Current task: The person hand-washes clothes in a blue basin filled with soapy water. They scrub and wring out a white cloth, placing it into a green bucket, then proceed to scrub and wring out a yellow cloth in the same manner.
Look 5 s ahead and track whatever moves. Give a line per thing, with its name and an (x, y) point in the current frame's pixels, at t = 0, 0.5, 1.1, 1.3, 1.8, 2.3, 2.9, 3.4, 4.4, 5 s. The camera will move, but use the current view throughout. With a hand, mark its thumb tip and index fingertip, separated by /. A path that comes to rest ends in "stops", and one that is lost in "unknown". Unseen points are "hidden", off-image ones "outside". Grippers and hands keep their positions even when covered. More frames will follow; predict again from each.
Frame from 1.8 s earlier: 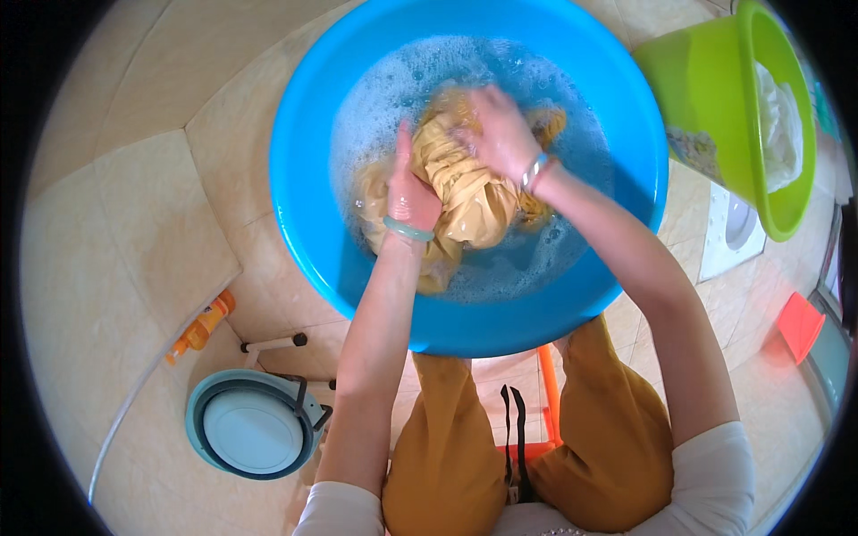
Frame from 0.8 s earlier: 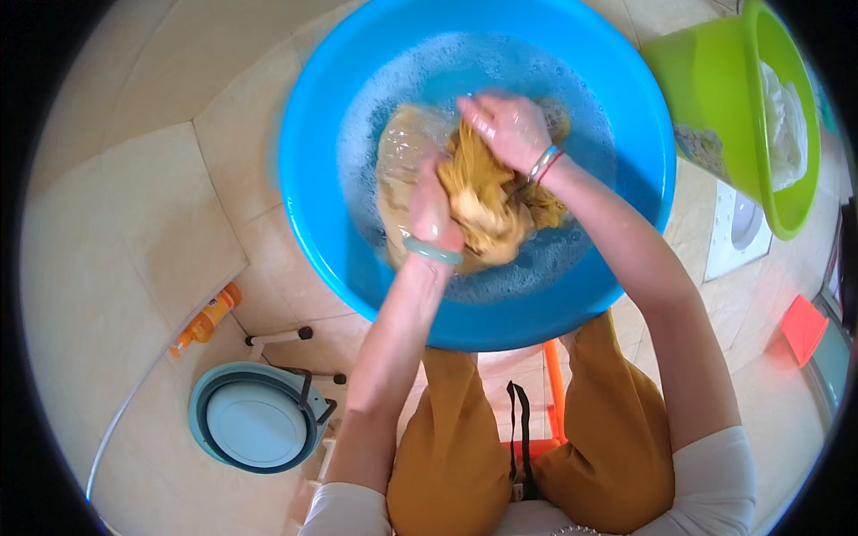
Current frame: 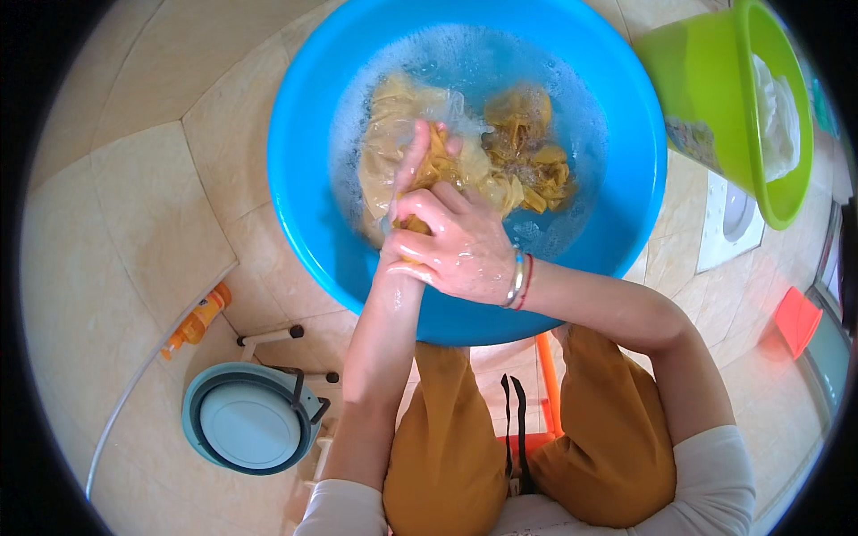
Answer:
yellow cloth garment: (456, 154) (439, 175) (455, 168) (438, 146) (463, 148) (450, 161) (453, 157) (456, 136) (450, 151) (462, 157)
left hand: (409, 131)/(439, 133) (415, 145)/(440, 151) (418, 115)/(422, 98) (407, 113)/(429, 102) (394, 135)/(430, 136) (406, 119)/(406, 100) (402, 110)/(434, 117) (406, 137)/(437, 127) (420, 117)/(443, 127) (454, 146)/(487, 142)
right hand: (404, 259)/(408, 244) (436, 144)/(449, 145) (476, 102)/(480, 86) (424, 214)/(429, 194) (376, 216)/(400, 215) (483, 83)/(490, 75) (392, 259)/(404, 241) (394, 198)/(411, 195) (415, 255)/(420, 245) (495, 126)/(499, 131)

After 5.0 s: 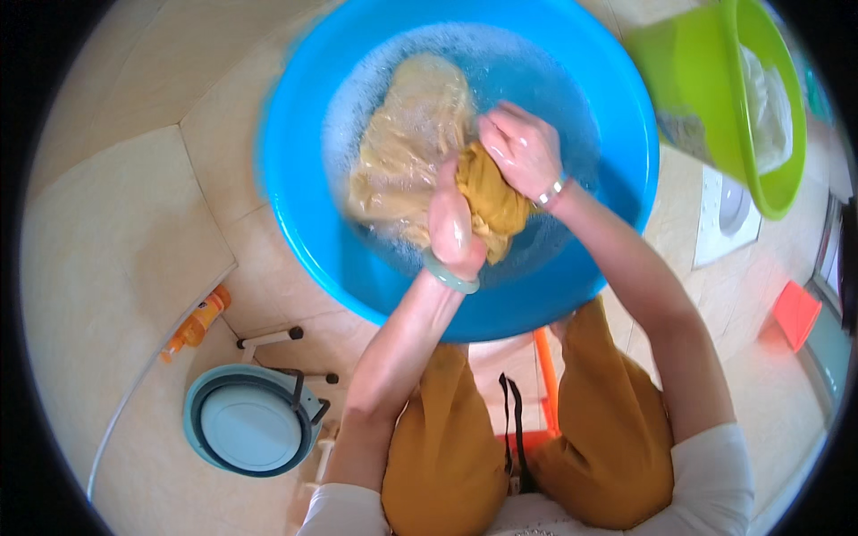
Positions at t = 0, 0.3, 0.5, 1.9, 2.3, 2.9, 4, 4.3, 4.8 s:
yellow cloth garment: (449, 158) (435, 168) (435, 181) (449, 226) (459, 206) (480, 214) (454, 206) (466, 176) (492, 191)
left hand: (441, 148)/(474, 143) (468, 208)/(437, 167) (382, 190)/(328, 159) (414, 170)/(430, 152) (414, 211)/(386, 191) (420, 212)/(409, 190) (400, 109)/(414, 96) (385, 113)/(409, 90) (395, 151)/(416, 134)
right hand: (480, 127)/(485, 132) (508, 136)/(510, 95) (416, 128)/(411, 61) (425, 154)/(437, 151) (521, 173)/(523, 158) (574, 151)/(578, 146) (423, 133)/(420, 112) (380, 258)/(384, 241) (392, 154)/(404, 153)

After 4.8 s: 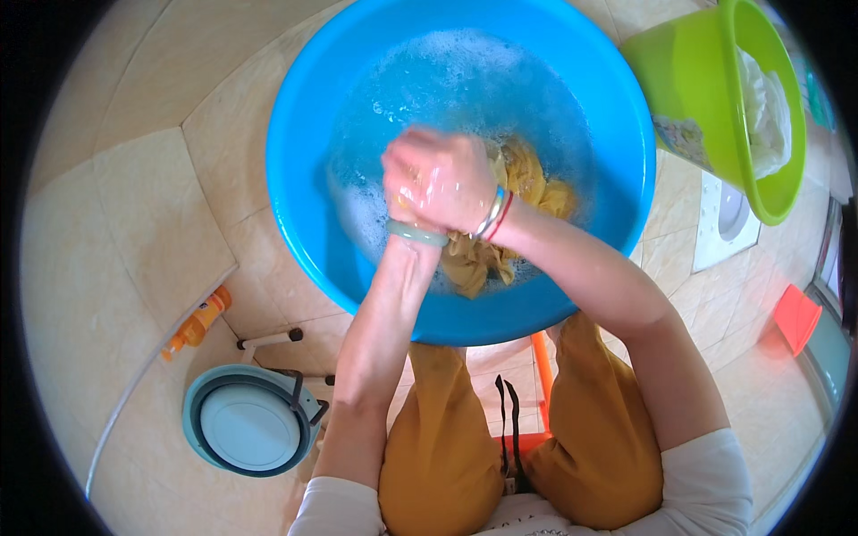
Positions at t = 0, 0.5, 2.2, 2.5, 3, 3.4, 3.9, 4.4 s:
yellow cloth garment: (503, 194) (475, 192) (470, 203) (482, 179) (469, 211) (420, 179) (288, 241) (435, 121)
left hand: (407, 150)/(429, 134) (407, 121)/(399, 111) (410, 112)/(420, 104) (383, 108)/(417, 104) (400, 136)/(423, 153) (431, 194)/(351, 118) (83, 332)/(72, 208) (338, 112)/(329, 97)
right hand: (405, 153)/(417, 153) (472, 114)/(475, 97) (440, 125)/(441, 109) (371, 257)/(381, 248) (439, 125)/(450, 128) (378, 212)/(341, 130) (437, 188)/(419, 189) (498, 117)/(513, 69)

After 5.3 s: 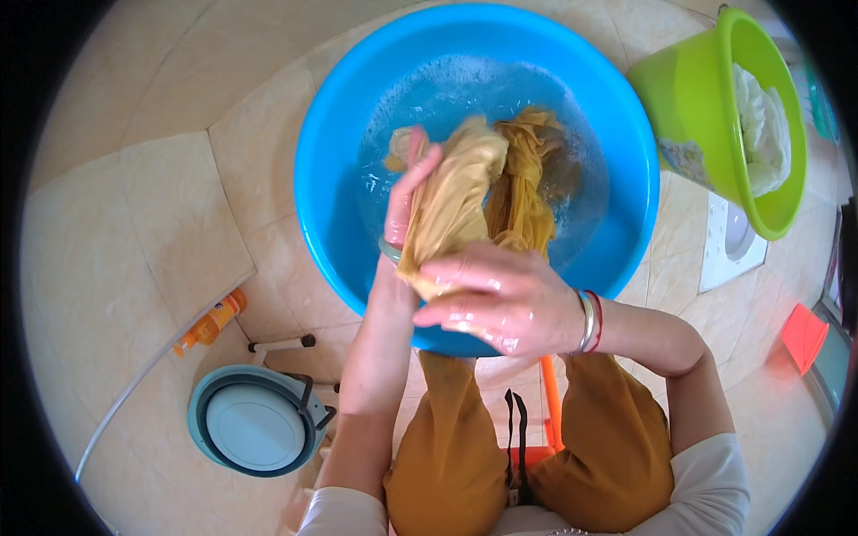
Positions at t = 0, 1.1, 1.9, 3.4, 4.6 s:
yellow cloth garment: (476, 188) (464, 180) (471, 177) (460, 184) (410, 239)
left hand: (415, 136)/(433, 126) (405, 153)/(410, 144) (384, 141)/(456, 139) (395, 160)/(442, 147) (340, 251)/(355, 217)
right hand: (456, 325)/(437, 317) (490, 169)/(494, 130) (381, 283)/(400, 267) (368, 293)/(382, 282) (456, 247)/(447, 207)

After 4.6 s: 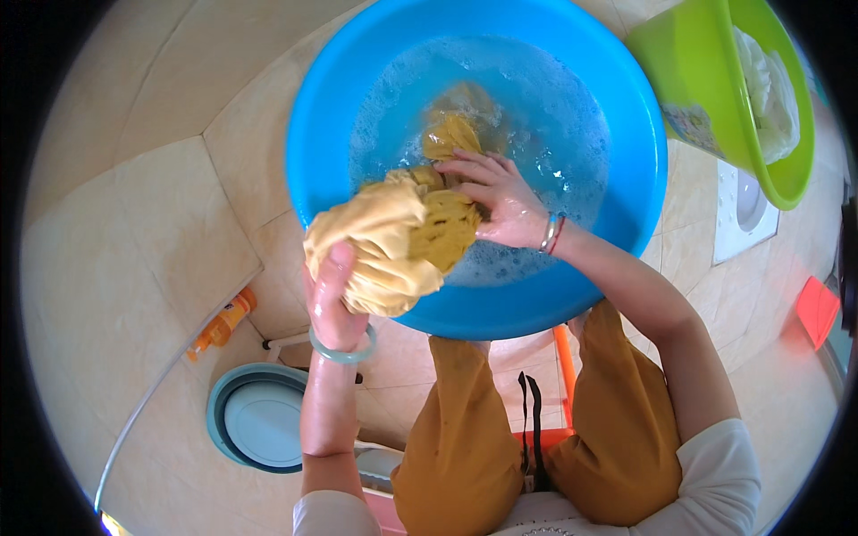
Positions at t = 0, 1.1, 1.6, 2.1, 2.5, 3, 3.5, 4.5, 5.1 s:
yellow cloth garment: (409, 225) (466, 163) (444, 184) (443, 187) (455, 155) (442, 180) (441, 149) (453, 180) (449, 208)
left hand: (334, 244)/(350, 208) (436, 119)/(430, 124) (390, 129)/(449, 137) (411, 163)/(429, 146) (399, 127)/(422, 118) (404, 137)/(438, 130) (396, 160)/(428, 143) (406, 128)/(440, 121) (403, 152)/(428, 123)
right hand: (459, 229)/(447, 189) (500, 98)/(509, 86) (388, 293)/(388, 284) (427, 147)/(437, 147) (491, 121)/(506, 113) (401, 279)/(405, 274) (396, 188)/(410, 190) (410, 278)/(416, 269) (424, 155)/(434, 152)

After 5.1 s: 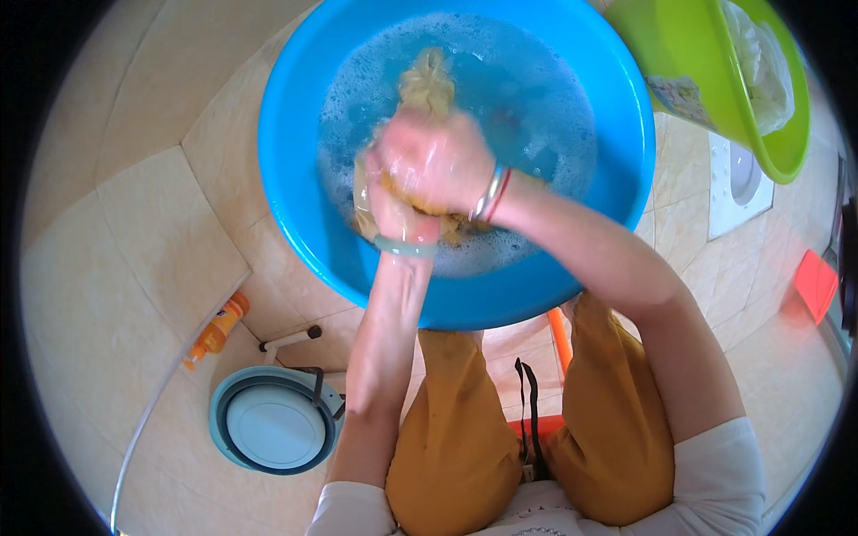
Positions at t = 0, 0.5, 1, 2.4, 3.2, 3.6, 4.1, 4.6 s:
yellow cloth garment: (422, 198) (440, 146) (423, 166) (405, 134) (397, 137) (397, 154) (415, 133) (404, 150)
left hand: (369, 144)/(394, 110) (359, 111)/(396, 96) (369, 127)/(408, 115) (351, 190)/(369, 166) (331, 99)/(382, 87) (373, 116)/(394, 102) (384, 96)/(406, 89) (368, 91)/(398, 79)
right hand: (392, 145)/(402, 141) (470, 101)/(479, 89) (361, 278)/(374, 270) (476, 151)/(487, 100) (327, 249)/(337, 222) (381, 111)/(396, 115) (481, 100)/(497, 82) (366, 265)/(372, 256)

